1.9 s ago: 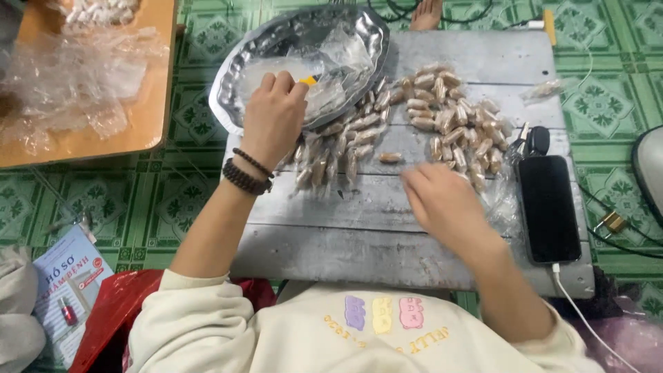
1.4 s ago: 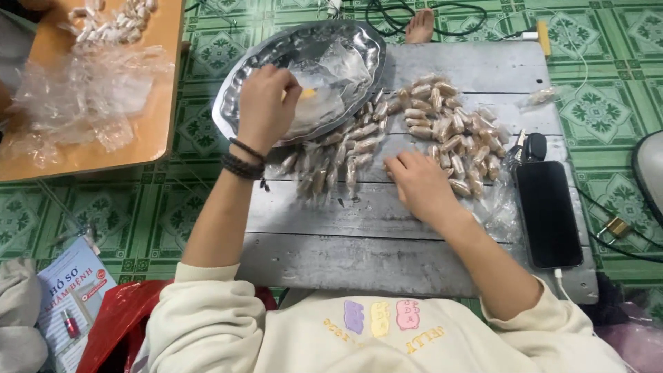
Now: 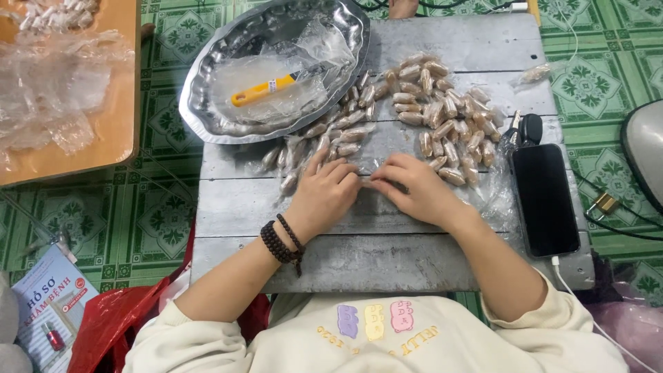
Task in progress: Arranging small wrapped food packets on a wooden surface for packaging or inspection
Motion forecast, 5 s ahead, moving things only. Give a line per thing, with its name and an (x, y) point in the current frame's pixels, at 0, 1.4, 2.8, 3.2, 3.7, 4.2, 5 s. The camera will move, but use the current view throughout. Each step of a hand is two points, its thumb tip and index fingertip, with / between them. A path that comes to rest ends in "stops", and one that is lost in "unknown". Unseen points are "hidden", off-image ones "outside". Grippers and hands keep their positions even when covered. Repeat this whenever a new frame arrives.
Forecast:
left hand: (361, 179)/(351, 181) (364, 181)/(369, 172) (361, 178)/(361, 173) (362, 187)/(365, 177) (369, 196)/(370, 187) stops
right hand: (373, 189)/(375, 181) (384, 174)/(378, 171) (375, 176)/(377, 172) (380, 194)/(377, 177) (388, 196)/(388, 181) (384, 188)/(384, 173) (380, 188)/(381, 169)

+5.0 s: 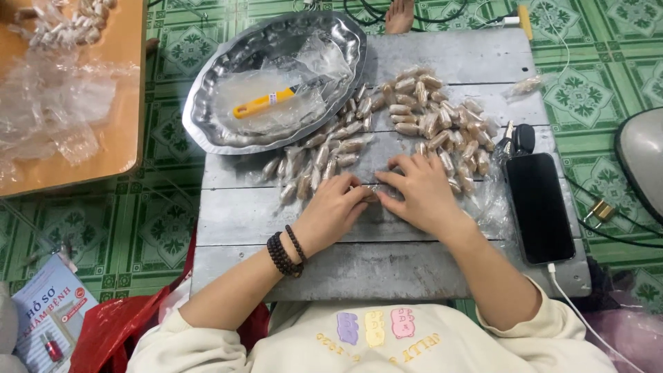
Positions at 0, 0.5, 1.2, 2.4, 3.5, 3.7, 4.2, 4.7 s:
left hand: (366, 205)/(367, 198) (363, 208)/(365, 192) (359, 210)/(365, 201) (360, 206)/(359, 203) (361, 196)/(359, 194) (361, 194)/(361, 191) (365, 186)/(362, 185) (361, 185)/(360, 181)
right hand: (379, 197)/(380, 179) (381, 200)/(382, 195) (387, 201)/(382, 192) (379, 206)/(380, 200) (377, 200)/(376, 194) (379, 198)/(379, 194) (374, 192)/(376, 186) (374, 189)/(374, 178)

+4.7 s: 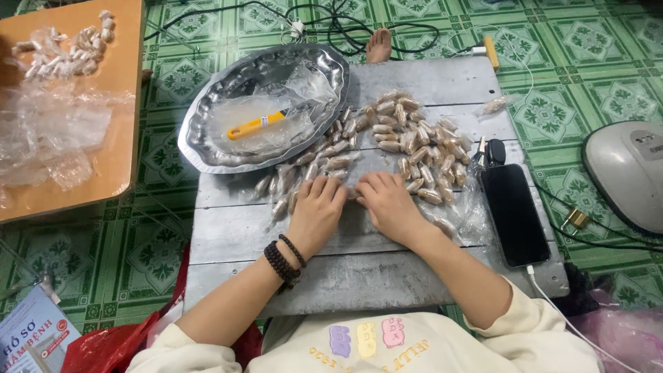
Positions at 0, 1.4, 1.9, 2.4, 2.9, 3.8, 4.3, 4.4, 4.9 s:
small brown candy roll: (352, 194) (355, 208) (352, 207) (349, 208) (347, 208) (346, 206) (357, 206) stops
clear plastic wrapper: (352, 194) (355, 208) (352, 207) (349, 208) (347, 208) (346, 206) (357, 206) stops
left hand: (345, 195)/(344, 192) (350, 212)/(338, 210) (350, 209)/(337, 208) (345, 207)/(334, 213) (347, 208)/(336, 209) (341, 203)/(337, 208) (344, 214)/(356, 194) (347, 216)/(359, 198) (345, 207)/(348, 202)
right hand: (358, 200)/(358, 190) (361, 210)/(354, 211) (360, 214)/(350, 210) (355, 215)/(344, 205) (357, 212)/(345, 203) (358, 217)/(347, 199) (366, 198)/(361, 210) (367, 197)/(364, 214) (361, 215)/(356, 198)

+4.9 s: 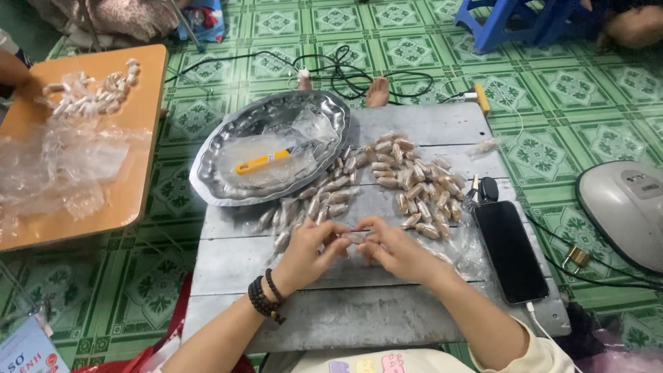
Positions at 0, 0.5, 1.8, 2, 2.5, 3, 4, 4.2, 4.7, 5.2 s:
left hand: (347, 240)/(349, 235) (346, 253)/(351, 237) (348, 248)/(349, 241) (343, 237)/(347, 233) (341, 233)/(349, 238) (342, 240)/(355, 241) (316, 211)/(312, 213) (329, 224)/(325, 225) (340, 239)/(336, 240) (341, 239)/(337, 242)
right hand: (362, 248)/(357, 232) (364, 234)/(366, 254) (364, 233)/(370, 251) (361, 231)/(358, 237) (363, 243)/(352, 229) (362, 236)/(351, 230) (359, 238)/(360, 238) (356, 246)/(356, 245) (373, 226)/(374, 219) (397, 215)/(388, 201)

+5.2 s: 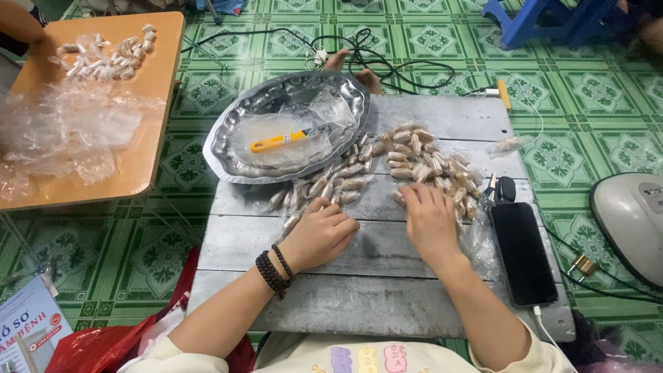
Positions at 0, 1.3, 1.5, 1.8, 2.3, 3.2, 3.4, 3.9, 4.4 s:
small brown candy roll: (400, 199) (372, 218) (370, 220) (367, 224) (369, 224) (399, 193) (377, 207) (368, 219) (368, 218)
clear plastic wrapper: hidden hidden hidden hidden hidden (367, 188) (364, 208) (364, 215) (368, 214)
left hand: (355, 226)/(351, 228) (352, 223)/(349, 223) (352, 224)/(349, 223) (352, 222)/(348, 222) (304, 172)/(296, 160) (348, 214)/(355, 205) (358, 233)/(361, 229) (351, 223)/(356, 223) (350, 226)/(365, 222)
right hand: (412, 207)/(404, 191) (373, 223)/(368, 211) (372, 224)/(365, 212) (372, 230)/(366, 218) (372, 232)/(365, 221) (398, 199)/(393, 188) (381, 209)/(378, 194) (371, 232)/(368, 217) (372, 221)/(370, 217)

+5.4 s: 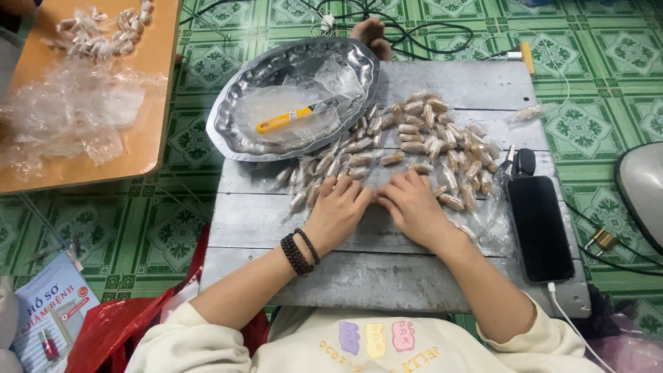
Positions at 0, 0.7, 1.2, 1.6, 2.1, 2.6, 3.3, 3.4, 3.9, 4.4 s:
clear plastic wrapper: (375, 192) (375, 191) (376, 191) (371, 195) (375, 203) (377, 205) (368, 201) (369, 201) (372, 201) (376, 197)
left hand: (363, 194)/(365, 196) (367, 197)/(367, 196) (363, 193)/(363, 193) (357, 193)/(367, 186) (367, 204)/(365, 198) (370, 208)/(373, 198) (362, 200)/(365, 195) (362, 198)/(362, 195) (367, 203)/(366, 194) (369, 205)/(372, 184)
right hand: (382, 202)/(379, 195) (379, 197)/(381, 189) (378, 195)/(382, 189) (385, 208)/(375, 191) (387, 202)/(386, 220) (384, 198)/(384, 218) (382, 200)/(378, 205) (377, 209)/(370, 190) (382, 197)/(377, 206) (384, 194)/(377, 188)

